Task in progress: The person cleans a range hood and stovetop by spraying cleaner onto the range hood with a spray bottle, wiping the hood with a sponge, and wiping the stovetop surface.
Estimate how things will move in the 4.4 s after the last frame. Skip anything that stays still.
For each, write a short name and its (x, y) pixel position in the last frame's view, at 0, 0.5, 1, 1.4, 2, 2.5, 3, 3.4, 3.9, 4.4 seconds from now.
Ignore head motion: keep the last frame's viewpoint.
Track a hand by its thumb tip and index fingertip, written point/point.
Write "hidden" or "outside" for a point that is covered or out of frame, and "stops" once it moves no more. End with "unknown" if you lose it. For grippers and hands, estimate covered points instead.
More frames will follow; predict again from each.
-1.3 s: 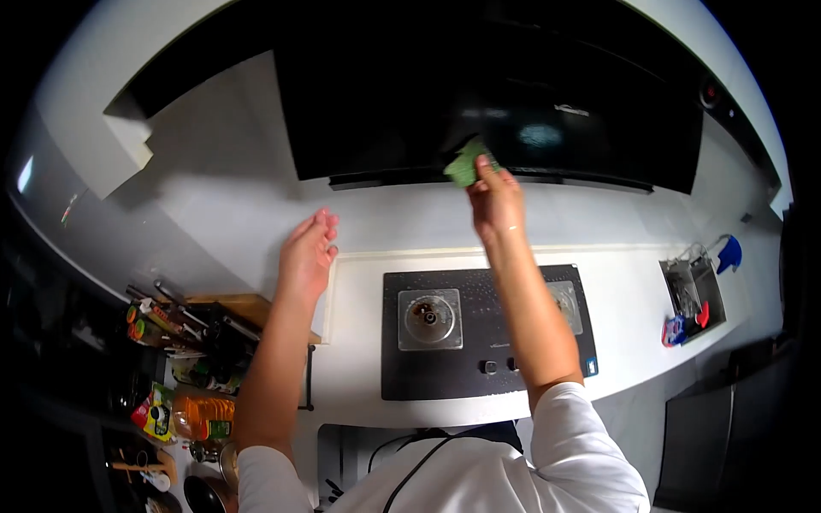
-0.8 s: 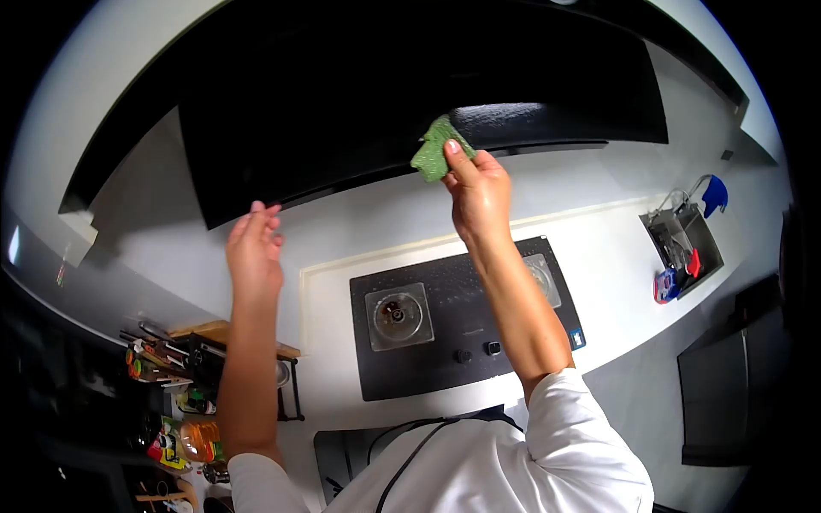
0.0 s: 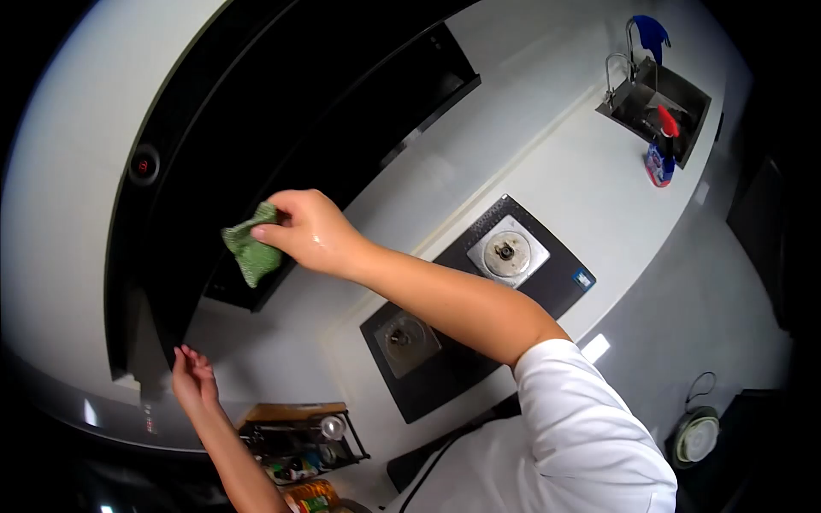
green scouring sponge: (254, 242) (401, 87) (369, 24) (322, 91) (277, 115) (260, 206) (304, 257) (231, 226) (240, 171) (285, 244)
left hand: (175, 348)/(181, 347) (168, 351)/(173, 346) (175, 345)/(180, 338) (187, 302)/(202, 291) (209, 265)/(224, 260) (214, 262)/(225, 258) (220, 259)/(229, 258) (198, 284)/(205, 281) (215, 272)/(220, 266) (213, 267)/(221, 264)
right hand: (261, 226)/(268, 227) (417, 86)/(406, 84) (367, 41)/(370, 24) (330, 94)/(319, 73) (283, 131)/(272, 114) (268, 211)/(256, 199) (308, 246)/(297, 245) (243, 241)/(221, 227) (247, 208)/(239, 174) (296, 238)/(276, 229)

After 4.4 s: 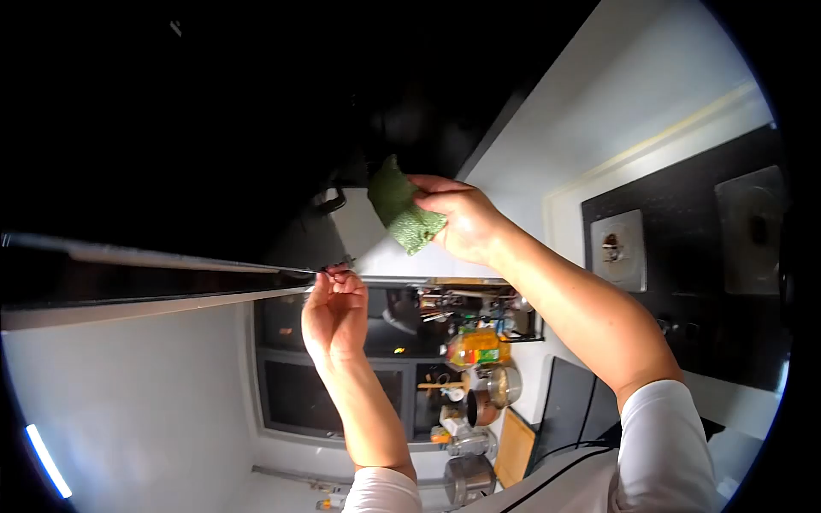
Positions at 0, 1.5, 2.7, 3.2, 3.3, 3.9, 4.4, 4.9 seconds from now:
green scouring sponge: (403, 208) (748, 328) (751, 270) hidden hidden hidden hidden hidden
left hand: (315, 272)/(322, 267) (649, 322)/(659, 305) (690, 392)/(691, 369) (682, 389)/(687, 367) (684, 390)/(690, 368) (715, 416)/(718, 393) unknown
right hand: (415, 199)/(393, 182) (763, 343)/(753, 316) (758, 318)/(752, 279) unknown

